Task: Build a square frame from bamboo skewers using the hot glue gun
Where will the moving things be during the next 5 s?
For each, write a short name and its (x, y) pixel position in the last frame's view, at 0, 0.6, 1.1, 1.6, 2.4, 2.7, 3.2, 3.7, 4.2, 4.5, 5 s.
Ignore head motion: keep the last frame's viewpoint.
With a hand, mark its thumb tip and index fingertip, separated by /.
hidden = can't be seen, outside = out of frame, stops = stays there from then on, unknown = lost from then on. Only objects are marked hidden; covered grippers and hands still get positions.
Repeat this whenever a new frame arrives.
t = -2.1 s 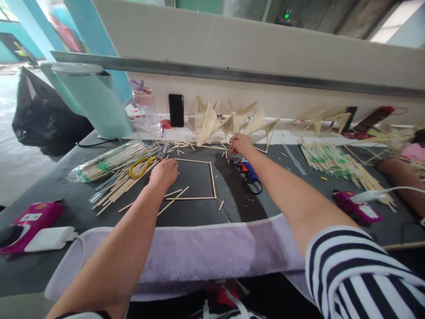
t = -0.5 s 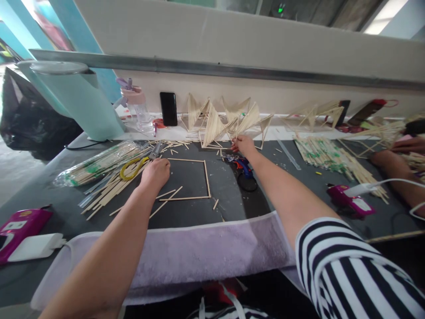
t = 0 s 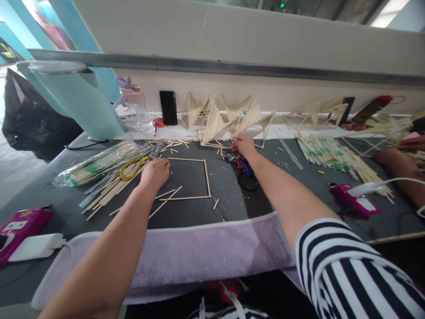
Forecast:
long bamboo skewer: (166, 202) (166, 202) (166, 202) (166, 202) (166, 202) (166, 202) (171, 190) (179, 194) stops
left hand: (167, 164)/(169, 167) (167, 164)/(169, 166) (167, 164)/(168, 166) (170, 171)/(171, 172) (179, 192)/(180, 191) (177, 183)/(178, 182) (190, 179)/(192, 179) (199, 198)/(199, 199) stops
right hand: (234, 140)/(231, 141) (225, 139)/(224, 140) (238, 139)/(235, 136) (219, 173)/(215, 172) (214, 180)/(210, 179) (214, 180)/(209, 178) (216, 180)/(211, 179) (212, 187)/(208, 188) (210, 195)/(209, 195) stops

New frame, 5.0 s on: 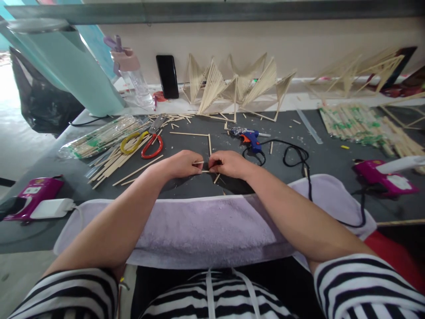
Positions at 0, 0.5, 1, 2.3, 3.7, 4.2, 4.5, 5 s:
three-sided bamboo skewer frame: (193, 152) (193, 152) (193, 152) (192, 153) (200, 155) (202, 154) (200, 159) (200, 161)
long bamboo skewer: (178, 166) (160, 157) (147, 152) (150, 144) (154, 146) (152, 148) (150, 151) (134, 159)
left hand: (199, 170)/(198, 173) (182, 160)/(181, 161) (167, 152)/(168, 153) (170, 137)/(173, 133) (174, 138)/(177, 136) (177, 145)/(177, 141) (174, 148)/(174, 144) (157, 170)/(156, 166)
right hand: (212, 170)/(209, 169) (216, 156)/(212, 156) (211, 162)/(210, 161) (208, 173)/(206, 172) (225, 158)/(224, 159) (227, 150)/(226, 150) stops

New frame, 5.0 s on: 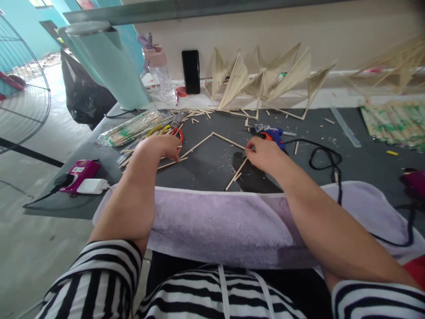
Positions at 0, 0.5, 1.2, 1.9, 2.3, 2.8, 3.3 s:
long bamboo skewer: (159, 148) (162, 143) (173, 149) (176, 143) (171, 143) stops
short bamboo offcut: (237, 176) (237, 176) (237, 176) (237, 176) (231, 195) (230, 215) (230, 215)
left hand: (177, 161)/(176, 157) (179, 146)/(180, 144) (191, 149)/(192, 150) (200, 146)/(199, 146) (192, 144)/(189, 142) (190, 144)/(189, 144) (189, 148)/(188, 145)
right hand: (248, 149)/(247, 149) (246, 150)/(244, 151) (243, 171)/(239, 171) (241, 176)/(235, 175) (237, 194)/(234, 196) (235, 179)/(229, 178) (237, 170)/(233, 172)

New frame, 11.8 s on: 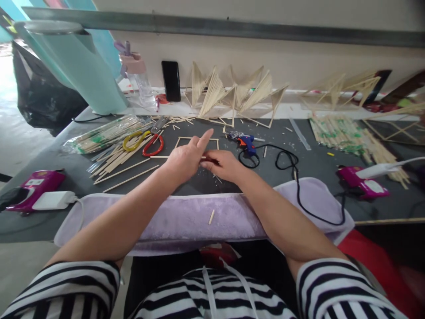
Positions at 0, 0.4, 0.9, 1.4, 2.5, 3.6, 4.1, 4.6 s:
long bamboo skewer: (178, 158) (196, 140) (198, 136) (196, 137) (183, 130) stops
left hand: (198, 158)/(209, 131) (204, 151)/(212, 130) (209, 139)/(205, 142) (206, 142)/(201, 140) (192, 129)/(187, 131) (194, 133)/(191, 132) stops
right hand: (200, 165)/(200, 164) (215, 145)/(214, 156) (230, 136)/(230, 144) (248, 148)/(248, 147) (232, 147)/(229, 142) (229, 151)/(235, 151) (229, 150)/(239, 153) (229, 152)/(234, 151)

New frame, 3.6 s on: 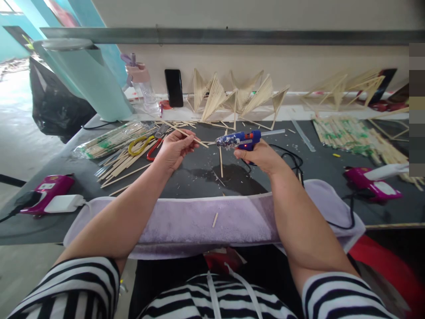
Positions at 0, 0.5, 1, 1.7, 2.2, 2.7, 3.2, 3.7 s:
long bamboo skewer: (187, 136) (188, 135) (187, 135) (190, 135) (203, 158) (205, 162) (202, 169) (203, 171)
blue hot glue gun: (244, 141) (243, 141) (243, 141) (255, 132) (262, 128) (259, 128) (242, 139) (236, 143)
left hand: (196, 137)/(193, 136) (197, 136)/(193, 136) (197, 136)/(193, 136) (201, 137)/(198, 136) (221, 165)/(223, 149) (218, 156)/(220, 152) (213, 174)/(212, 172) (212, 175)/(211, 174)
right hand: (231, 153)/(237, 153) (231, 153)/(242, 156) (231, 155)/(237, 153) (239, 139)/(243, 138) (244, 134)/(249, 133) (243, 134)/(247, 134) (231, 148)/(233, 146) (224, 151)/(228, 149)

